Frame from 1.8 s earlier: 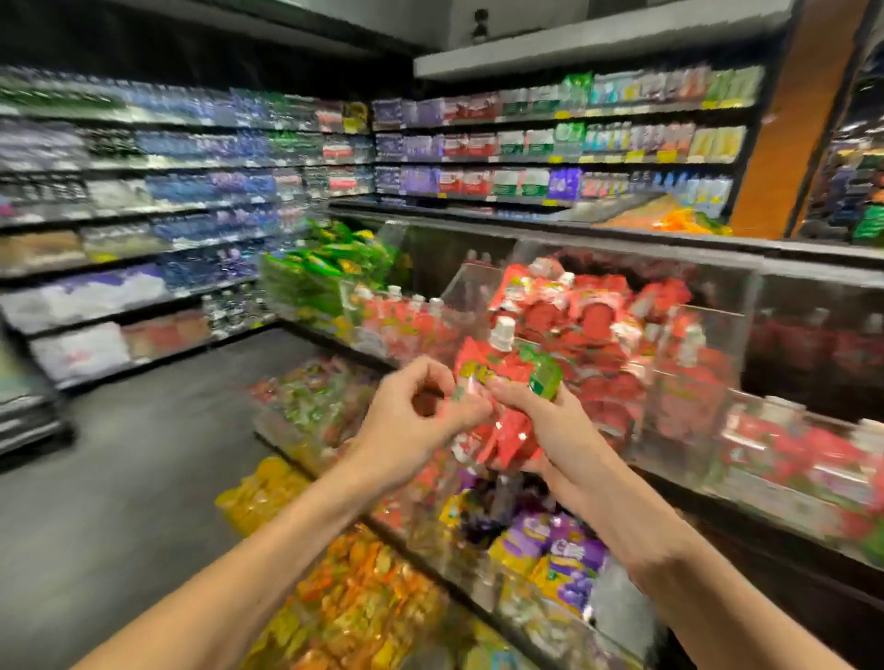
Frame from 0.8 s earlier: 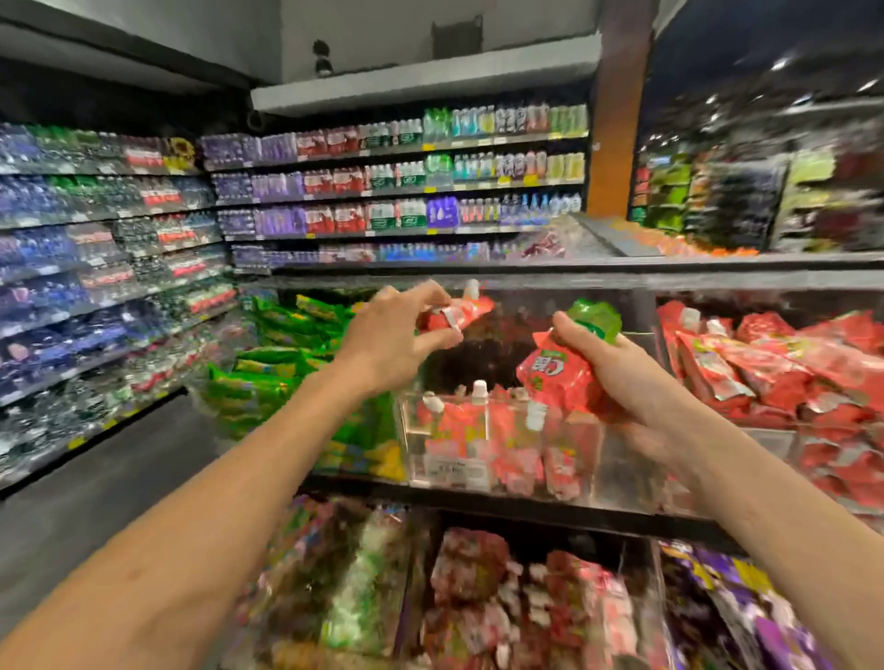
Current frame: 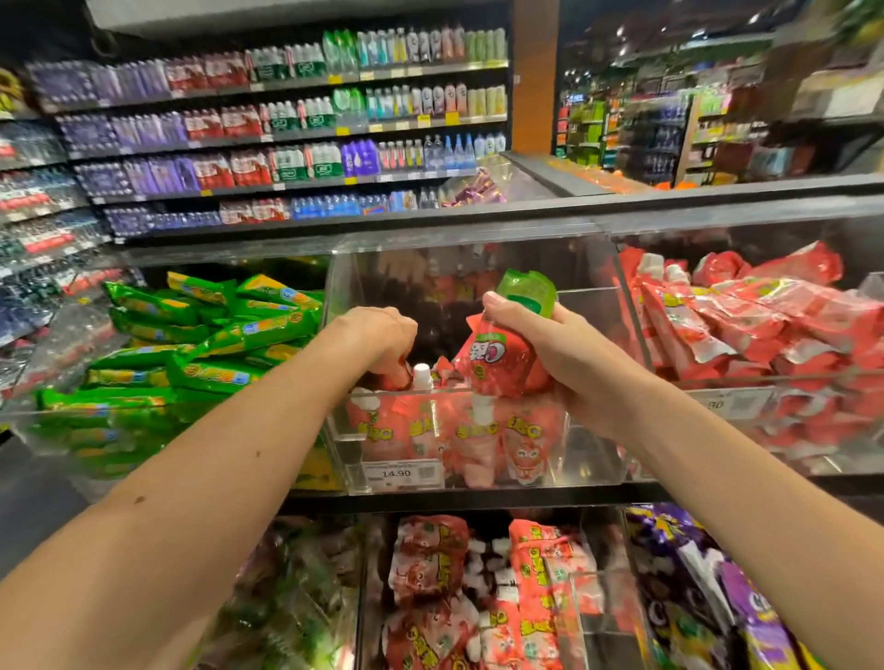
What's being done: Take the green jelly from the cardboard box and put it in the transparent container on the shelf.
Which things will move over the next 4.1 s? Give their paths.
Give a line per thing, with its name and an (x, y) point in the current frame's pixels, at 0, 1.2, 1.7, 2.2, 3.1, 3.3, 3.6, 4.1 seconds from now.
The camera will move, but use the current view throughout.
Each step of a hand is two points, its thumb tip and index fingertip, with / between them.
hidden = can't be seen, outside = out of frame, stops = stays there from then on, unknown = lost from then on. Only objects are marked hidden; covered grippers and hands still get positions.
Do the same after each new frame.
red and green jelly pouch: (504, 344) (565, 294) (595, 349) (377, 293) (360, 329) (393, 332) (677, 378) outside
red cartoon jelly pouch: hidden (682, 345) (646, 289) (470, 319) hidden hidden hidden hidden
left hand: (407, 379)/(402, 353) (573, 237)/(588, 276) (614, 286)/(627, 317) (368, 245)/(394, 266) (352, 284)/(372, 323) (389, 285)/(407, 327) (661, 324)/(654, 335) outside
right hand: (483, 298)/(483, 311) (681, 373)/(679, 299) (644, 317)/(593, 334) (482, 308)/(478, 338) (420, 325)/(460, 329) (438, 265)/(440, 329) (672, 372)/(688, 390) outside

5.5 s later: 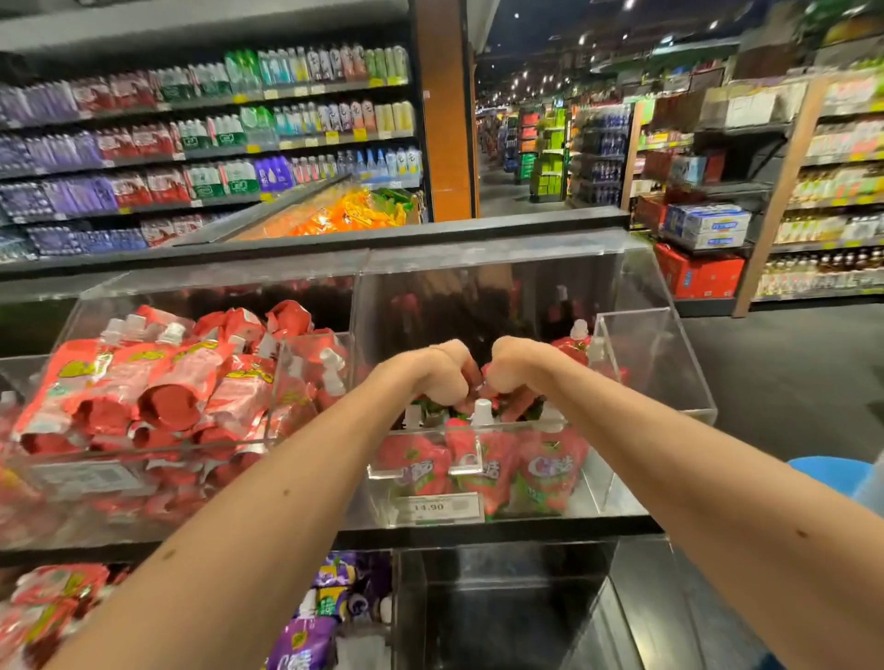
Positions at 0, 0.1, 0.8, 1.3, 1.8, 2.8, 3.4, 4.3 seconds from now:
left hand: (466, 406)/(474, 389) (460, 402)/(477, 391) (446, 461)/(460, 447) outside unknown
right hand: (485, 396)/(493, 399) (486, 396)/(495, 401) (448, 492)/(449, 483) unknown

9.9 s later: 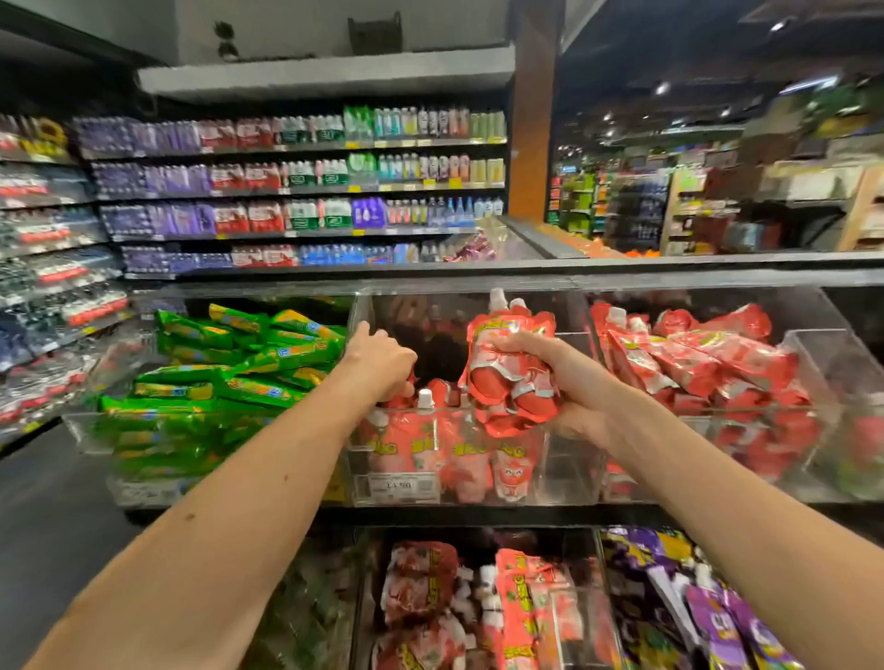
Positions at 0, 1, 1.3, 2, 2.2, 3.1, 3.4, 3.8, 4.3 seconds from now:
bunch of red jelly pouches: (510, 370) (482, 358) (492, 364) (486, 347) (487, 345) (533, 346) (525, 344) (512, 335) (488, 363)
red jelly pouch with white cap: hidden hidden hidden hidden hidden (511, 341) (491, 341) (436, 325) (421, 321)
left hand: (412, 381)/(401, 365) (432, 353)/(433, 316) (440, 359)/(451, 344) (488, 392)/(487, 322) (476, 381)/(476, 321) (483, 399)/(461, 377) (480, 379)/(497, 293) (433, 335)/(417, 333) (425, 326)/(405, 336)
right hand: (493, 349)/(478, 363) (464, 316)/(464, 341) (473, 324)/(474, 350) (483, 321)/(463, 326) (494, 312)/(461, 325) (527, 327)/(525, 333) (508, 331)/(502, 341) (478, 332)/(502, 329) (472, 334)/(493, 331)

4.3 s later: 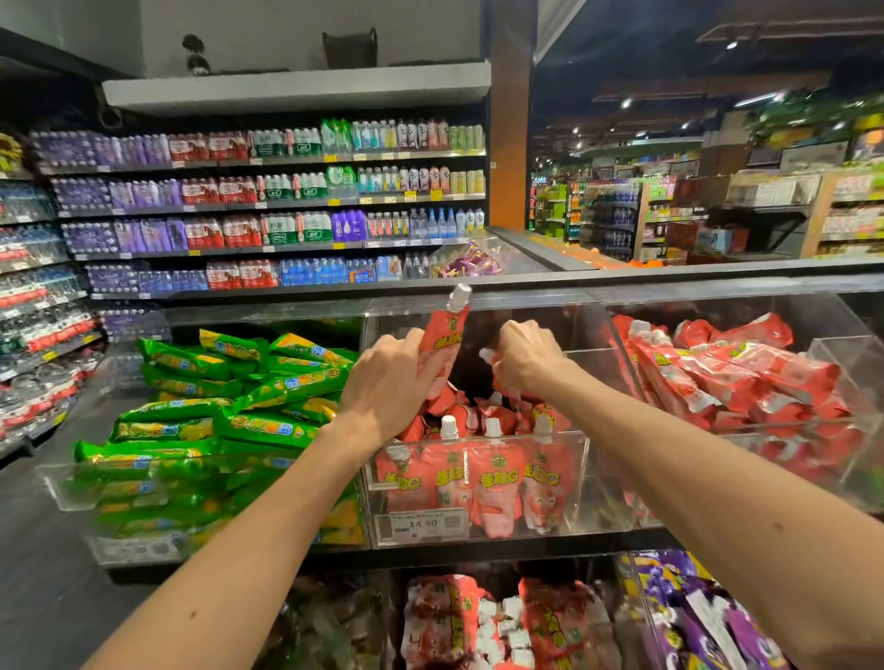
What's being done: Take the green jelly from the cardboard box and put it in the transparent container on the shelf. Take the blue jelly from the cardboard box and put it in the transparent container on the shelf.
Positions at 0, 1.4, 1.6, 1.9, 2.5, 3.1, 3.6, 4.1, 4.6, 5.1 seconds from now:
bunch of red jelly pouches: (508, 383) (531, 418) (531, 418) hidden hidden hidden hidden hidden hidden hidden
red jelly pouch with white cap: (441, 341) (484, 389) (479, 393) hidden hidden hidden hidden hidden hidden hidden
left hand: (447, 347)/(422, 357) (497, 390)/(489, 374) (483, 393)/(477, 378) (493, 383)/(493, 368) outside unknown
right hand: (490, 352)/(511, 348) (502, 375)/(500, 387) (491, 371)/(497, 391) (502, 366)/(507, 377) outside unknown

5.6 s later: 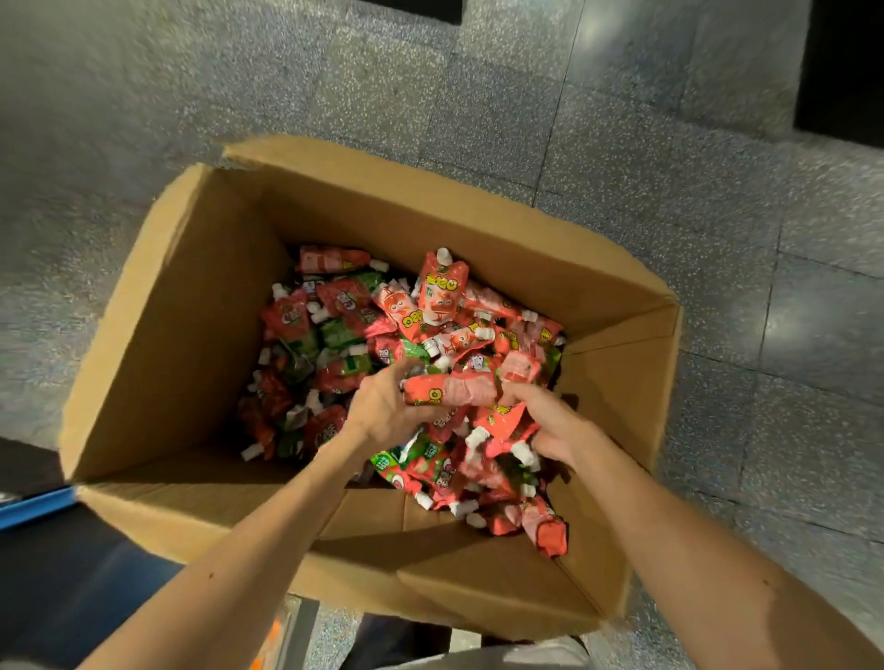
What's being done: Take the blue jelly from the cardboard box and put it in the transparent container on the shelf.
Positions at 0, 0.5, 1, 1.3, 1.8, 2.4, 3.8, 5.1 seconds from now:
bunch of red and red-green jelly pouches: (508, 407) (463, 351) (176, 567) hidden hidden hidden hidden outside
pink-red jelly pouch with yellow lettering: (449, 390) (279, 310) outside hidden hidden hidden hidden hidden
blue jelly pouch: (390, 398) (307, 421) outside hidden hidden hidden hidden outside
left hand: (449, 407)/(420, 362) (311, 355)/(307, 336) outside unknown
right hand: (497, 405)/(507, 406) (458, 356)/(456, 334) unknown

